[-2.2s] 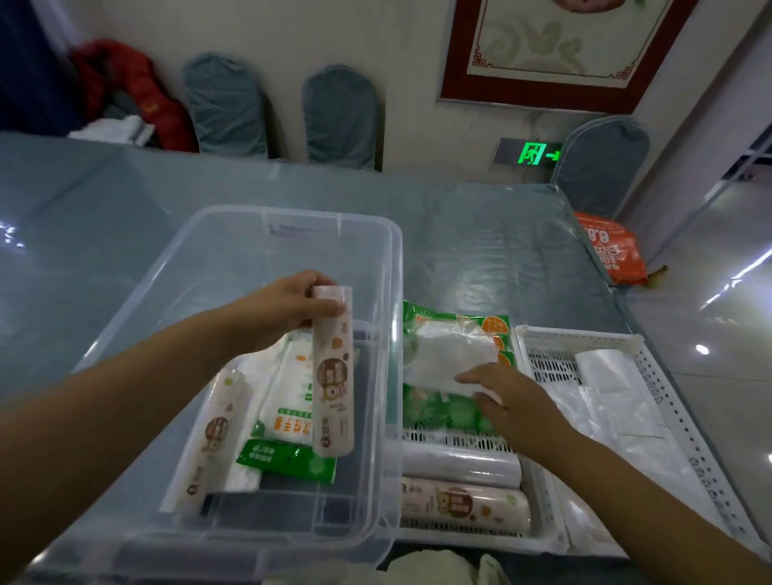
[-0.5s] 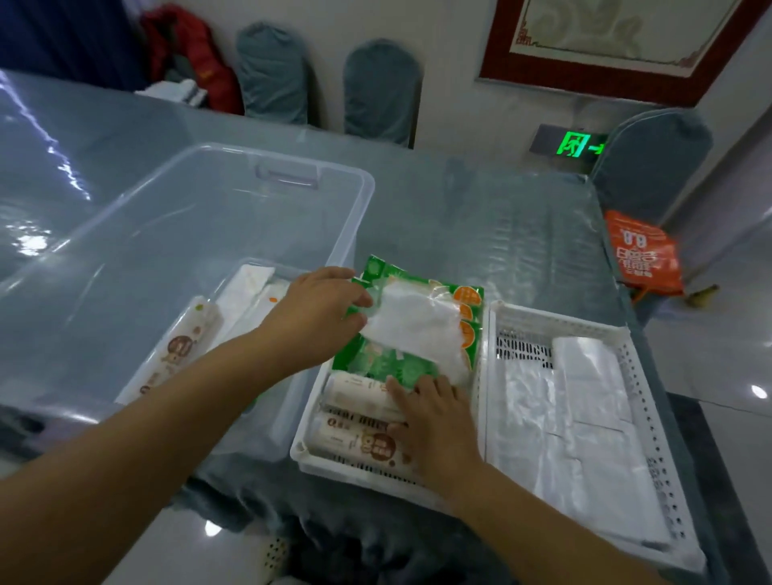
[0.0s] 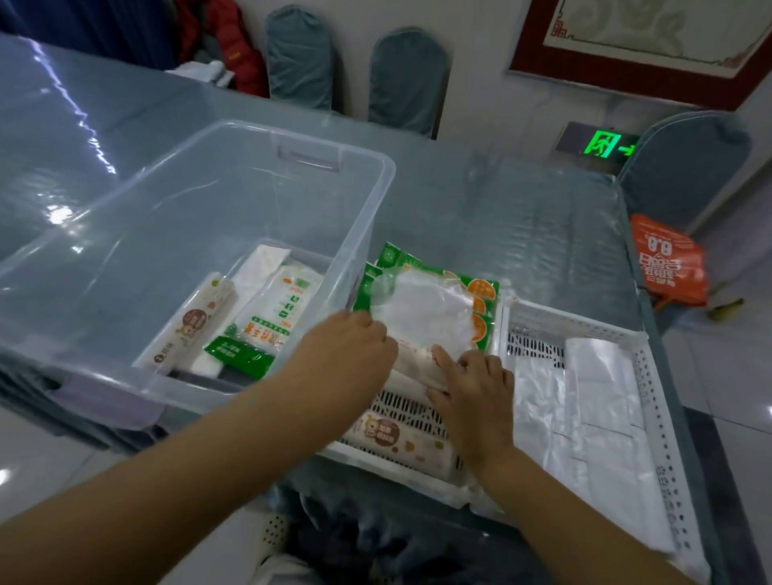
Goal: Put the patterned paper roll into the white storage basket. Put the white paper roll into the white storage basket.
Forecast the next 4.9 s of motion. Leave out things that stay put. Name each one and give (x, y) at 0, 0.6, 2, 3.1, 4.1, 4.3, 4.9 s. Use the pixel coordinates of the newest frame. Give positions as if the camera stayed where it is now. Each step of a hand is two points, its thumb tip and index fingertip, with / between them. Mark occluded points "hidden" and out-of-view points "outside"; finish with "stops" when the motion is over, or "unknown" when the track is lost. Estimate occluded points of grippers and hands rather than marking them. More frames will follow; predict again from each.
patterned paper roll: (413, 372) hidden (395, 405) stops
plain white roll: hidden (394, 371) (428, 387) hidden (412, 375) stops
folded white plastic bag bundle: (239, 302) (239, 302) (239, 302) (230, 295) (211, 184) (200, 130) (513, 175)
left hand: (370, 377)/(387, 350) (362, 410)/(361, 396) (411, 367)/(408, 352) (117, 216)/(131, 202) (163, 180)/(170, 140) (205, 139)/(205, 130) (479, 182)/(476, 172)
right hand: (429, 395)/(440, 351) (405, 400)/(418, 360) (449, 352)/(442, 334) (257, 246)/(267, 243) (238, 129)/(241, 122) (248, 66)/(255, 60) (537, 187)/(546, 165)

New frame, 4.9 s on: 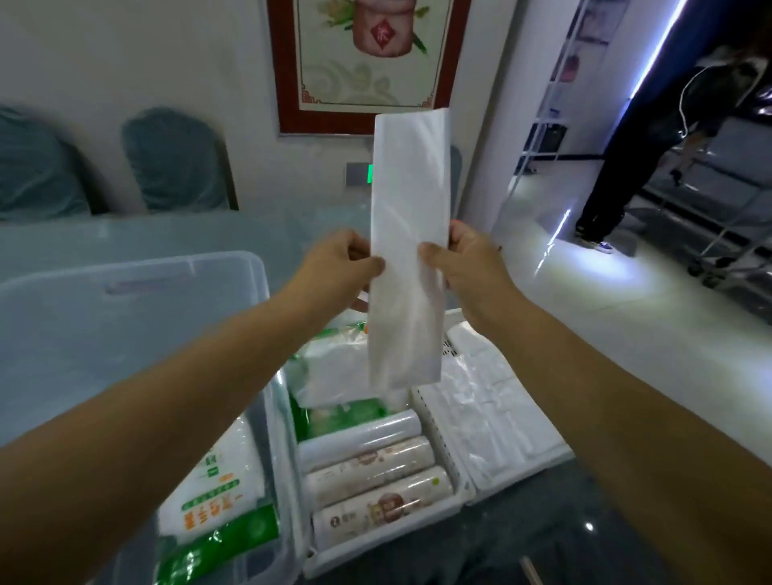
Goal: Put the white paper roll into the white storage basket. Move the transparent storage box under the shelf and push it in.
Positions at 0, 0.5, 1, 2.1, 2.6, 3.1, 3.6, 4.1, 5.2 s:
folded white plastic bag bundle: (408, 251) (551, 315) (528, 354) (502, 381) (501, 382) (500, 380) (500, 380) (500, 380) hidden
transparent storage box: (133, 422) (133, 422) (133, 422) (133, 422) (133, 422) (133, 422) (133, 422) (133, 422) (206, 346)
left hand: (380, 261)/(378, 256) (476, 380)/(486, 360) (476, 410)/(502, 400) (474, 410)/(493, 402) (463, 406)/(491, 377) (452, 397)/(484, 370) (380, 360)/(384, 332) (109, 443)/(121, 410) outside
right hand: (418, 249)/(419, 234) (554, 307)/(556, 308) (526, 338)/(528, 341) (516, 377)/(514, 359) (512, 375)/(511, 365) (512, 365)/(516, 372) (447, 319)/(450, 328) (273, 366)/(281, 370) (291, 378)/(305, 321)

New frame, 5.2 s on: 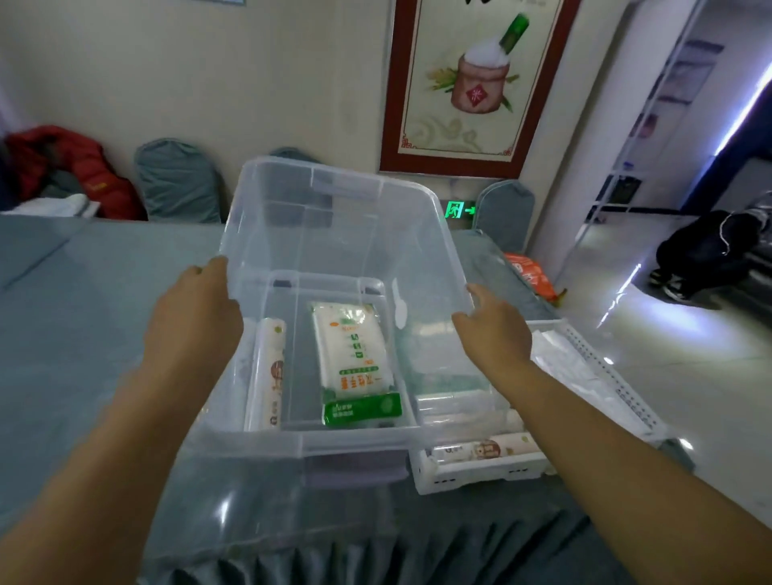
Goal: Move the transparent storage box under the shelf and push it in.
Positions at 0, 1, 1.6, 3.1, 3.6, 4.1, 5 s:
transparent storage box: (340, 320) outside outside (721, 288) (704, 260) (678, 232) (644, 200)
left hand: (225, 296)/(220, 264) outside outside (700, 258)/(695, 253) (688, 235)/(683, 229) (666, 212)/(663, 210) (633, 182)/(631, 182)
right hand: (460, 310)/(467, 280) outside outside outside (759, 248)/(760, 250) (719, 219)/(719, 220) (672, 190)/(674, 192)

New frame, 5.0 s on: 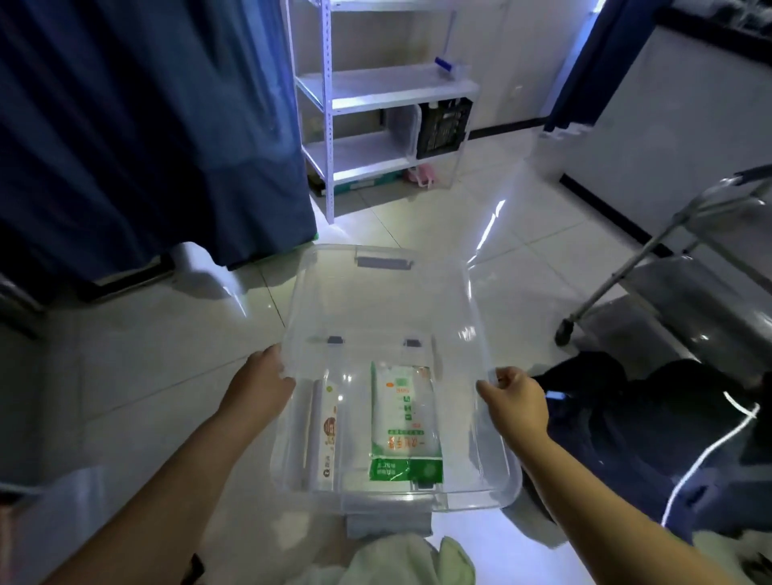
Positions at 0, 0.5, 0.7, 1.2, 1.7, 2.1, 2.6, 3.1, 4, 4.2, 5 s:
transparent storage box: (388, 384) (376, 209) (384, 170) (420, 134) (412, 118) (388, 126) (375, 136) (369, 134) (367, 133) stops
transparent box lid: (404, 130) (404, 130) (404, 130) (404, 130) (404, 130) (404, 130) (404, 130) (404, 130) (407, 130) (400, 130) (372, 140)
left hand: (289, 379)/(287, 364) (311, 205)/(309, 196) (331, 162)/(327, 157) (379, 129)/(374, 128) (377, 118)/(372, 117) (357, 126)/(353, 126) (347, 138)/(344, 136) (347, 140)/(346, 140) (351, 142)/(354, 143) (350, 142)/(353, 142) (343, 142)/(346, 137)
right hand: (480, 382)/(489, 376) (439, 204)/(446, 203) (444, 166)/(450, 168) (464, 134)/(469, 136) (446, 115)/(448, 117) (421, 125)/(421, 126) (400, 131)/(400, 130) (391, 128)/(391, 126) (408, 110)/(409, 114) (401, 118)/(403, 118) (358, 146)/(360, 138)

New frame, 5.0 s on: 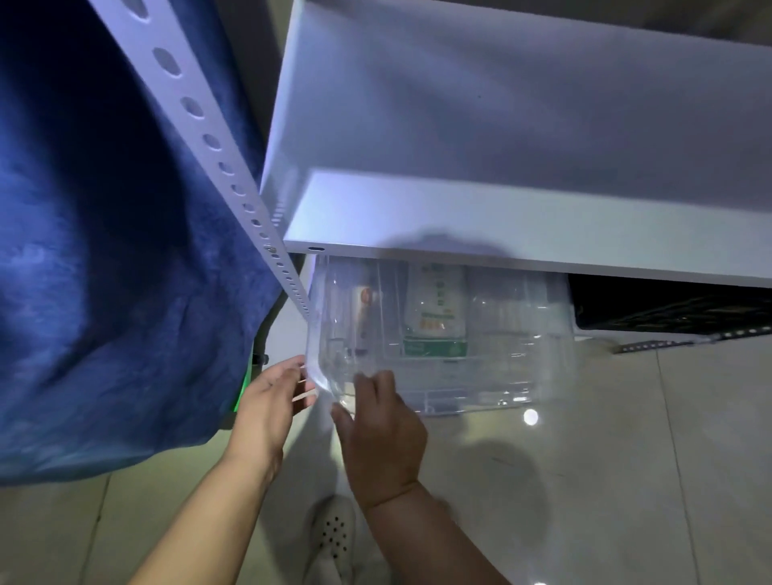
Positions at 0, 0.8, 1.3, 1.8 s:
transparent storage box: (425, 323) (428, 321) (426, 292) (425, 284)
transparent box lid: (440, 340) (428, 329) (417, 289) (413, 281)
left hand: (292, 367)/(312, 359) (332, 378)/(337, 379) (335, 308)/(330, 299) (334, 294)/(335, 289)
right hand: (332, 417)/(356, 389) (543, 376)/(534, 376) (519, 318)/(535, 295) (516, 309)/(523, 302)

